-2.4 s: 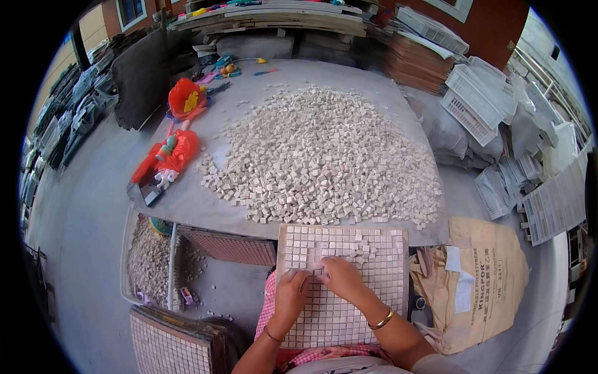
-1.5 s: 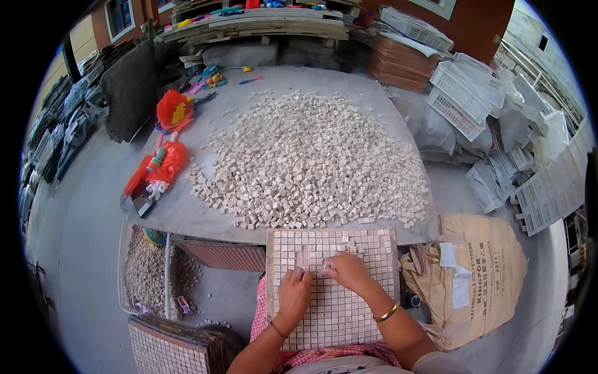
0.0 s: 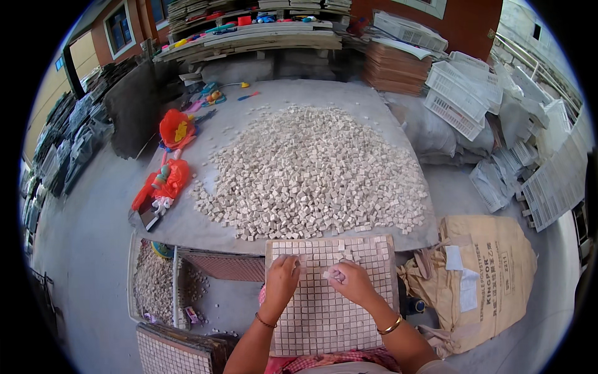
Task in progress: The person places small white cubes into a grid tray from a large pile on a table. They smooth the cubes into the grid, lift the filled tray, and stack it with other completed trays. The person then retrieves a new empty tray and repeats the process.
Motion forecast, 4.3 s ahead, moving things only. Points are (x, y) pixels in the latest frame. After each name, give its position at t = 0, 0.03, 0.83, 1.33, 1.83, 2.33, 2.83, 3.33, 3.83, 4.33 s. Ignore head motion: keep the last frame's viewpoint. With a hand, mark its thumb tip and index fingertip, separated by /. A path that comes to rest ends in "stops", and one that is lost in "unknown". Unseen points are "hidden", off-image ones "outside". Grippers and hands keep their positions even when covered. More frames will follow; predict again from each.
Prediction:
left hand: (300, 269)/(299, 262) (296, 272)/(294, 264) (295, 282)/(297, 279) (293, 282)/(295, 279) (309, 294)/(293, 269) (316, 305)/(296, 275) (335, 261)/(332, 255) (297, 265)/(294, 263) (299, 266)/(298, 265) (296, 272)/(298, 267)
right hand: (329, 280)/(331, 272) (323, 279)/(325, 271) (300, 270)/(302, 270) (351, 259)/(352, 255) (365, 266)/(365, 263) (348, 270)/(352, 263) (357, 263)/(356, 258) (313, 256)/(314, 254) (307, 254)/(309, 254) (308, 258)/(309, 257)

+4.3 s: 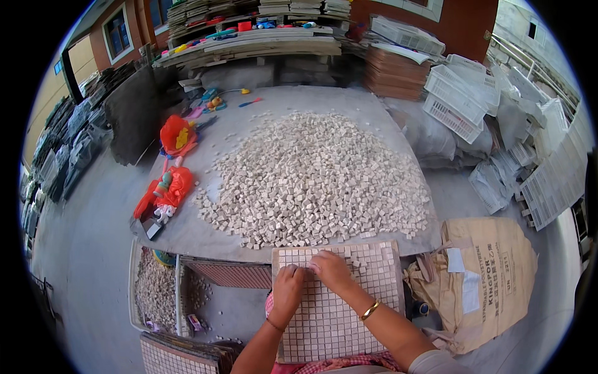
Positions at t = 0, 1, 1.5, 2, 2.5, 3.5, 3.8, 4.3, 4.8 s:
left hand: (301, 278)/(302, 274) (332, 260)/(334, 249) (306, 265)/(305, 260) (307, 282)/(307, 279) (305, 284)/(307, 280) (325, 271)/(326, 263) (327, 279)/(328, 274) (328, 278)/(328, 275) (347, 266)/(349, 260)
right hand: (313, 265)/(314, 264) (344, 263)/(356, 255) (335, 267)/(338, 260) (313, 274)/(312, 266) (332, 269)/(333, 267) (346, 281)/(350, 274) (335, 279)/(337, 272) (369, 269)/(370, 265) (366, 265)/(366, 258)

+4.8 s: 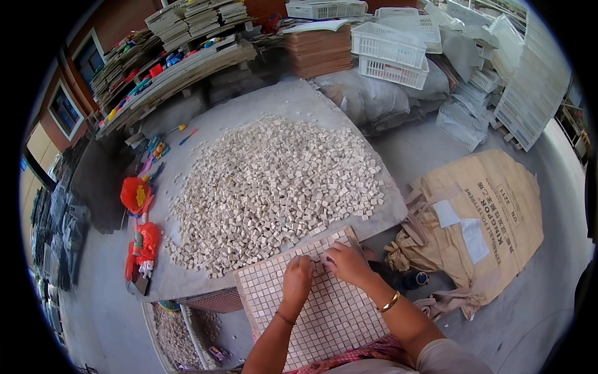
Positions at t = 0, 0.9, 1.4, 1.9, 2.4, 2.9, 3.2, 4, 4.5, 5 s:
left hand: (311, 267)/(310, 261) (339, 253)/(336, 248) (328, 252)/(328, 249) (309, 264)/(306, 256) (321, 249)/(319, 244) (329, 244)/(328, 240) (330, 261)/(324, 251) (265, 330)/(263, 326) (254, 334)/(252, 330) (251, 332)/(249, 329)
right hand: (329, 260)/(328, 254) (355, 260)/(354, 255) (352, 260)/(353, 258) (322, 273)/(320, 265) (340, 245)/(339, 241) (345, 229)/(344, 228) (334, 218)/(333, 214) (334, 231)/(332, 230) (337, 235)/(334, 227) (338, 235)/(338, 223)

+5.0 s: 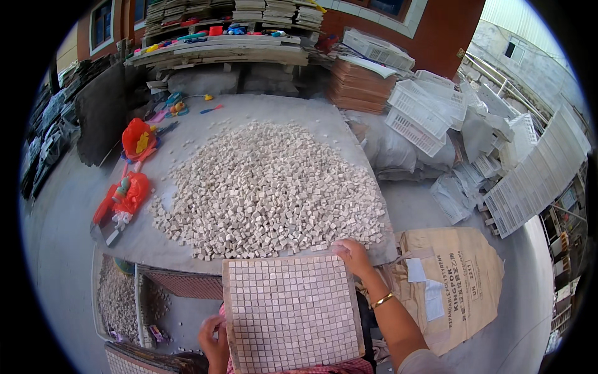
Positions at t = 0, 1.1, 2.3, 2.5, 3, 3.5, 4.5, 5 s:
small white cube: hidden hidden hidden hidden hidden (349, 242) (343, 275) (340, 275)
left hand: (221, 325)/(221, 322) (220, 326)/(220, 323) (226, 325)/(225, 321) (258, 326)/(261, 320) (259, 337)/(263, 338) (250, 337)/(257, 339) (249, 335)/(250, 338) (246, 332)/(249, 333)
right hand: (331, 257)/(334, 247) (336, 259)/(343, 246) (339, 277)/(344, 275) (328, 285)/(333, 280) (345, 245)/(345, 238) (349, 241)/(345, 240) (342, 277)/(344, 275) (341, 278)/(341, 276)

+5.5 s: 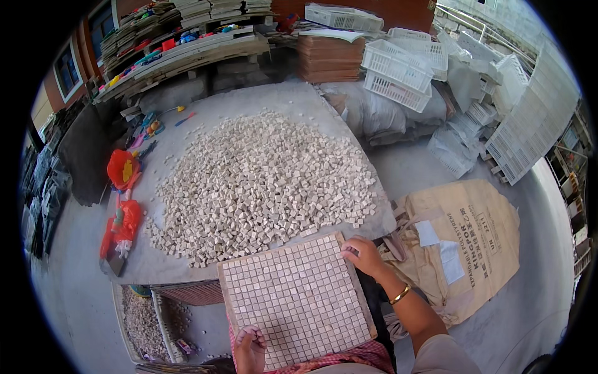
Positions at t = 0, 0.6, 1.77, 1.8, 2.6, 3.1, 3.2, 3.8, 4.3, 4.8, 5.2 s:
left hand: (251, 331)/(254, 331) (251, 330)/(254, 331) (143, 320)/(142, 317) (135, 319)/(131, 319) (289, 293)/(271, 263) stops
right hand: (342, 255)/(345, 252) (336, 257)/(342, 249) (363, 266)/(366, 267) (367, 267)/(368, 268) (349, 279)/(349, 273) (349, 280)/(352, 272) (350, 280)/(355, 271) (350, 278)/(352, 275) (352, 273)/(356, 265) (350, 294)/(357, 268) (349, 297)/(353, 269)

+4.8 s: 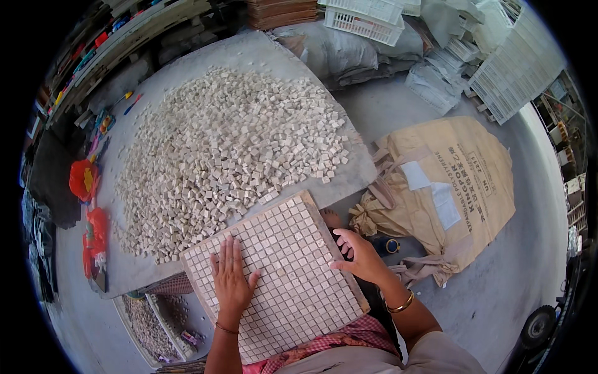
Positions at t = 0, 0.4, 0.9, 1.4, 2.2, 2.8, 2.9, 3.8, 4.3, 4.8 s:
grid tray of white cubes: (273, 276) (273, 277) (274, 276) (269, 280) (272, 282) (273, 283) (272, 284) (266, 283) stops
small white cube: hidden hidden hidden hidden hidden hidden hidden (240, 247) (245, 244) (188, 293)
left hand: (256, 272)/(235, 241) (257, 272)/(235, 242) (260, 270)/(235, 240) (261, 288)/(233, 256) (262, 285)/(237, 258) (243, 277)/(214, 255) (243, 278)/(214, 255) (246, 275)/(217, 254) (249, 274)/(218, 252) (189, 296)/(187, 294)
right hand: (331, 264)/(335, 232) (330, 268)/(331, 233) (330, 275)/(338, 238) (306, 296)/(306, 254) (296, 331)/(283, 298) (268, 280)/(264, 241) (263, 286)/(258, 246) (249, 247)/(238, 245) (251, 243)/(244, 238) (230, 256)/(226, 250)

